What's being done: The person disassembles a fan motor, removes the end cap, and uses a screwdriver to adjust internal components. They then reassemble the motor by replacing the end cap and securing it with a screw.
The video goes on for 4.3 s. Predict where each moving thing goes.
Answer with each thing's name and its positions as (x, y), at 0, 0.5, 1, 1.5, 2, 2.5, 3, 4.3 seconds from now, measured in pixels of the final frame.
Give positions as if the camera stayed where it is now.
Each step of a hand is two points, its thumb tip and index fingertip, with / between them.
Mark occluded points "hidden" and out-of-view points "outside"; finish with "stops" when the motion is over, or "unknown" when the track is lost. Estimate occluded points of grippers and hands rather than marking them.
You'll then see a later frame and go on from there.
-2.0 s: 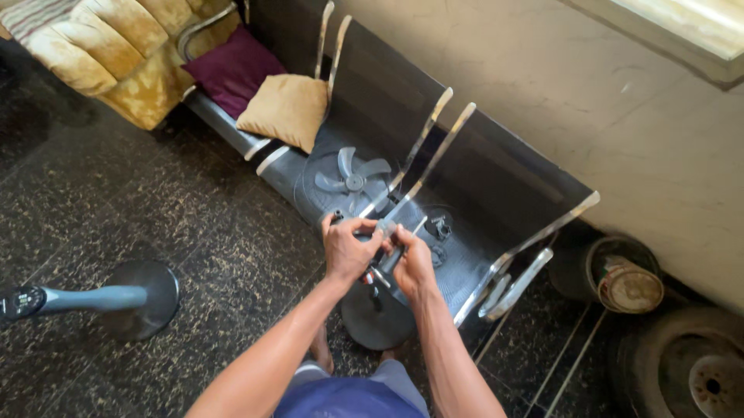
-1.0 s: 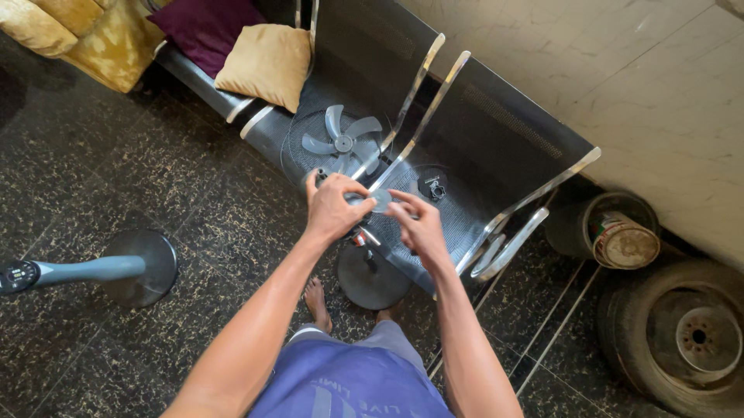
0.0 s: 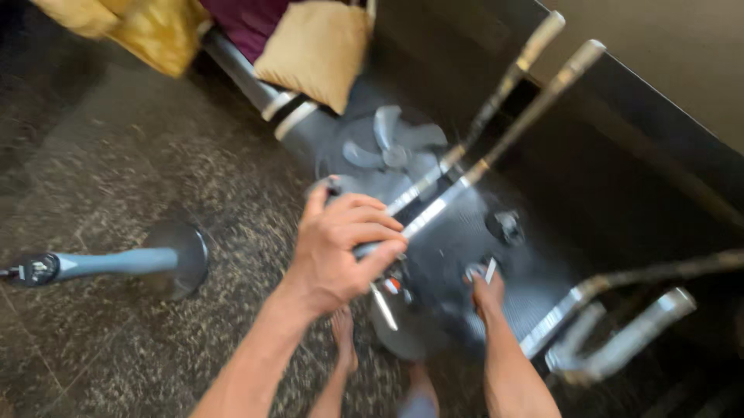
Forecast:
black fan motor head on its stand: (360, 242) (330, 208) (327, 211) (373, 207) (356, 205) (328, 258) (314, 281) (308, 291)
small round grey plastic cap: (474, 274) (455, 276) (465, 278) (477, 280) stops
black-handled screwdriver: (489, 274) (471, 277) (473, 260) (447, 264) (452, 264) (411, 252) (376, 275) (308, 312)
left hand: (398, 251)/(394, 248) (367, 211)/(361, 213) (362, 203)/(358, 203) (405, 206)/(399, 208) (387, 203)/(382, 206) (326, 222)/(356, 240) (337, 274)/(337, 259) (301, 253)/(314, 241)
right hand: (473, 271)/(475, 264) (458, 275)/(465, 271) (456, 265)/(460, 261) (435, 268)/(439, 266) (440, 266)/(442, 268) (390, 240)/(390, 240) (348, 258)/(352, 261) (295, 308)/(296, 288)

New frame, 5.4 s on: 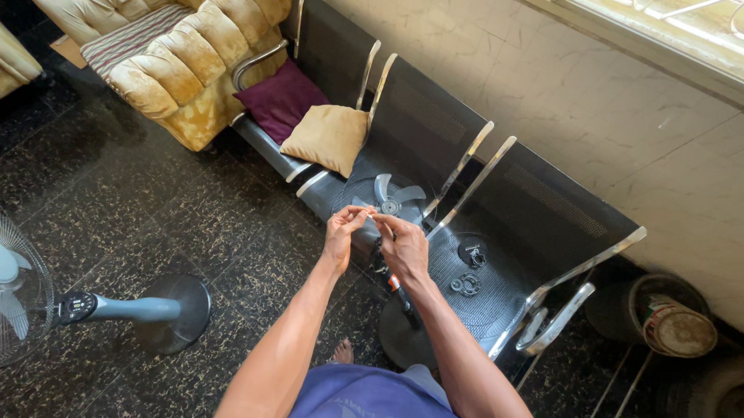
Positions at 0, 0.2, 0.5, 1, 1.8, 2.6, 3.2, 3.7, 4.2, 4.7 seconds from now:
black fan motor head on its stand: (366, 238) (367, 238) (367, 238) (366, 241) (348, 238) (345, 243) (348, 244) (337, 251) (330, 252) (326, 255)
black-handled screwdriver: (386, 226) (386, 225) (387, 227) (380, 228) (386, 231) hidden hidden (354, 247) (366, 253) (350, 268)
left hand: (365, 212)/(370, 211) (365, 212)/(369, 210) (367, 213)/(371, 210) (366, 214)/(369, 210) (337, 221)/(340, 216) (337, 225)/(341, 220) (339, 228)/(346, 222) (347, 257)/(344, 249) (341, 256)/(340, 252) (303, 242)/(315, 221)
right hand: (379, 224)/(375, 213) (379, 222)/(375, 211) (379, 222)/(376, 213) (379, 225)/(369, 208) (393, 235)/(375, 224) (370, 243)/(353, 233) (370, 241)/(367, 237) (350, 249)/(355, 234) (369, 263)/(366, 243) (352, 269)/(349, 261)

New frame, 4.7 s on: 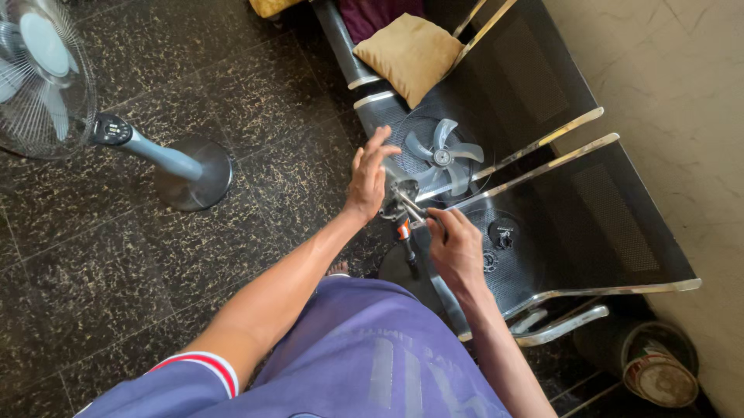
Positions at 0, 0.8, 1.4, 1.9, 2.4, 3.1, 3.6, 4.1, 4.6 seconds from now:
black fan motor head on its stand: (395, 192) (373, 183) stops
black-handled screwdriver: (428, 218) (401, 202) (395, 198) stops
left hand: (377, 168)/(400, 152) (369, 160)/(373, 161) (368, 159)/(374, 161) (357, 153)/(369, 154) (357, 154)/(369, 156) stops
right hand: (430, 221)/(430, 211) (397, 203)/(403, 200) (392, 203)/(399, 198) (389, 198)/(386, 189) (393, 208)/(395, 194) (386, 196)/(393, 190) (390, 194)/(394, 186) (386, 199)/(391, 195) (391, 193)/(394, 192)

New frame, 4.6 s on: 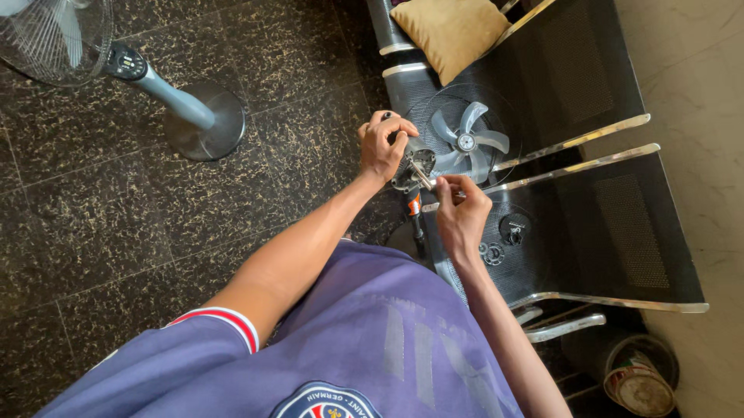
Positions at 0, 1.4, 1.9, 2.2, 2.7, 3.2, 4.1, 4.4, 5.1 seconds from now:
black fan motor head on its stand: (410, 161) (408, 168) (409, 170) (408, 171) (406, 169) (403, 174) (396, 170) (392, 169) (390, 166)
black-handled screwdriver: (435, 185) (433, 193) (440, 200) (430, 190) (433, 204) (432, 207) (426, 196) stops
left hand: (404, 132)/(412, 139) (408, 139)/(416, 147) (409, 142)/(414, 147) (407, 143)/(412, 149) (422, 182)/(419, 155) (412, 202)/(416, 162) (397, 203)/(407, 155) (396, 201)/(403, 154) (395, 198)/(401, 151)
right hand: (437, 179)/(439, 177) (431, 202)/(433, 190) (436, 203)/(433, 190) (437, 199)/(429, 184) (426, 212)/(430, 186) (434, 196)/(433, 195) (421, 194)/(429, 181) (424, 187)/(425, 182) (424, 183)/(426, 181)

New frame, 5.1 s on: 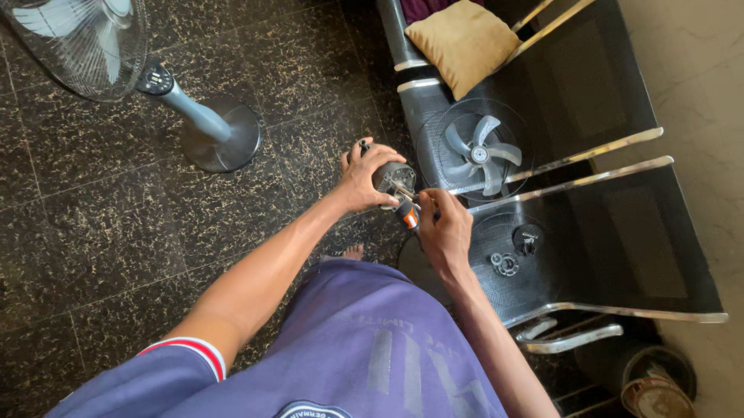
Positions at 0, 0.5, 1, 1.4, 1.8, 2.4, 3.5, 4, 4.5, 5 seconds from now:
right hand: (422, 196)/(424, 194) (424, 203)/(427, 196) (425, 212)/(424, 199) (420, 211)/(432, 197) (424, 204)/(436, 210) (427, 216)/(423, 207) (426, 212)/(428, 204) (424, 217)/(426, 206) (414, 222)/(417, 205) (414, 222)/(415, 202)

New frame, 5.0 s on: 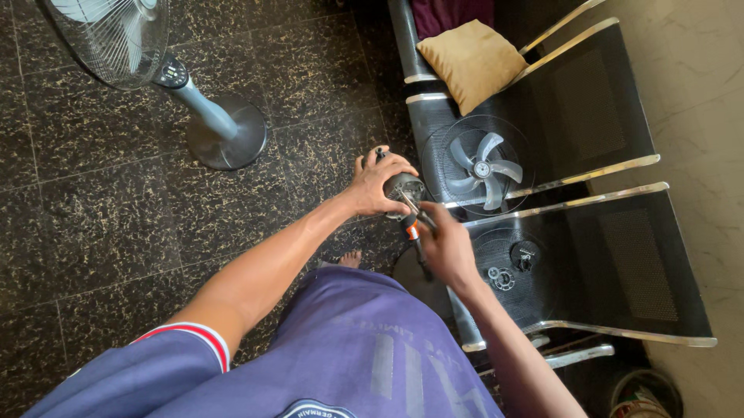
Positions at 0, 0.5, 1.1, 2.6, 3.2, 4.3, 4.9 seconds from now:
black fan motor head on its stand: (402, 188) (410, 188) (412, 187) (414, 191) (411, 190) (394, 177) (437, 196)
black-handled screwdriver: (424, 217) (428, 225) (430, 221) (430, 213) (429, 212) (432, 213) (485, 243)
left hand: (408, 219)/(415, 177) (413, 217)/(421, 178) (419, 217)/(423, 177) (419, 221)/(425, 180) (417, 217)/(424, 178) (400, 207)/(408, 165) (441, 220)/(451, 191)
right hand: (422, 223)/(423, 203) (427, 218)/(413, 210) (428, 216)/(415, 204) (427, 225)/(424, 200) (420, 214)/(420, 192) (428, 222)/(425, 204) (474, 248)/(474, 235)

